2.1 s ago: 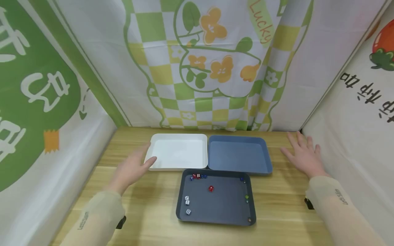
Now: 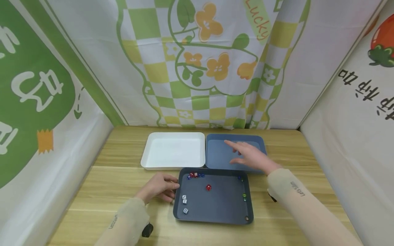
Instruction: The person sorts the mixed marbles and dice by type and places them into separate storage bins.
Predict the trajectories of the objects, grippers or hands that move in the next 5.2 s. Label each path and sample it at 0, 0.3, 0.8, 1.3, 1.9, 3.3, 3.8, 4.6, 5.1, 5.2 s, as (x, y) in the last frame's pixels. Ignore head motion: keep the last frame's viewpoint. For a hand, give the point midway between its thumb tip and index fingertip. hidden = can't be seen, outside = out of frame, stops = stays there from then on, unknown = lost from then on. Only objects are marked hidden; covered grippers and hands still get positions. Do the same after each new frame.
red translucent die: (209, 187) (209, 187) (209, 187) (209, 187) (209, 187) (209, 184) (216, 172) (232, 154) (238, 150) (238, 149)
right hand: (222, 152) (215, 159) (208, 169) (204, 180) (201, 185) (203, 184) (209, 171) (225, 154) (231, 150) (231, 149)

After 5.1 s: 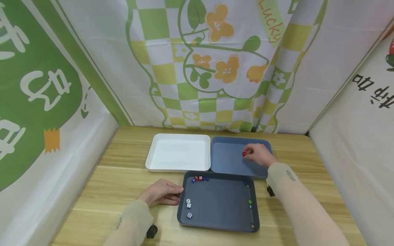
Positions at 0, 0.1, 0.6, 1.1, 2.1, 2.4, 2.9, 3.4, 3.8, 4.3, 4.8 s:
right hand: (237, 154) (237, 153) (236, 154) (236, 157) (236, 157) (238, 157) (239, 154) (236, 154) (233, 157) (225, 163) (214, 171)

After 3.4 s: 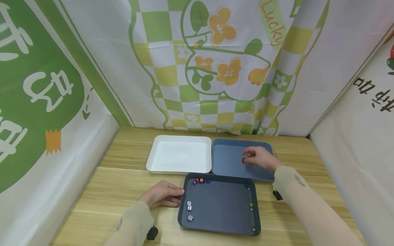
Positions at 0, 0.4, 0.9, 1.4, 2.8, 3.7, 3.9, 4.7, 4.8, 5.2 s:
right hand: (237, 157) (234, 159) (227, 165) (215, 174) (187, 195) (183, 206) (183, 210) (184, 214) stops

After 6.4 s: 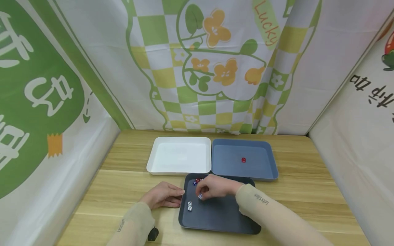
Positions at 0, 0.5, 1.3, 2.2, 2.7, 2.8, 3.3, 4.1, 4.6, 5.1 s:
white die with black pips: (201, 196) (209, 178) (229, 161) (244, 157) (248, 158) (249, 159) (250, 162) (251, 163) stops
right hand: (194, 196) (203, 178) (222, 161) (237, 156) (241, 158) (242, 158) (243, 161) stops

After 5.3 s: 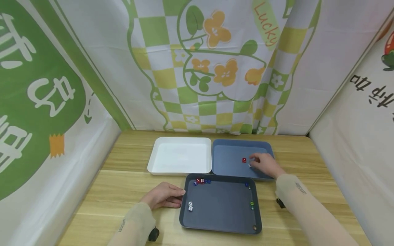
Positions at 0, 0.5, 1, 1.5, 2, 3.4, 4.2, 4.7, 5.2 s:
left hand: (181, 191) (181, 191) (181, 191) (181, 191) (181, 191) (181, 190) (180, 182) (194, 177) (215, 185)
right hand: (243, 160) (236, 162) (239, 176) (248, 187) (249, 191) (247, 190) stops

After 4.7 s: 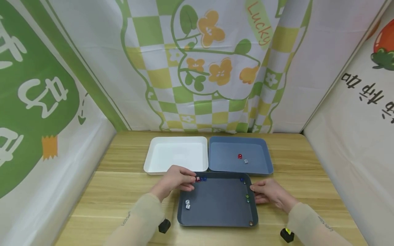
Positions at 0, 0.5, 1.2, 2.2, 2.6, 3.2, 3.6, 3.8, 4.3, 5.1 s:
left hand: (191, 176) (212, 184) (224, 199) (237, 212) (240, 213) (243, 211) (243, 207) (243, 206) (244, 208) (245, 209)

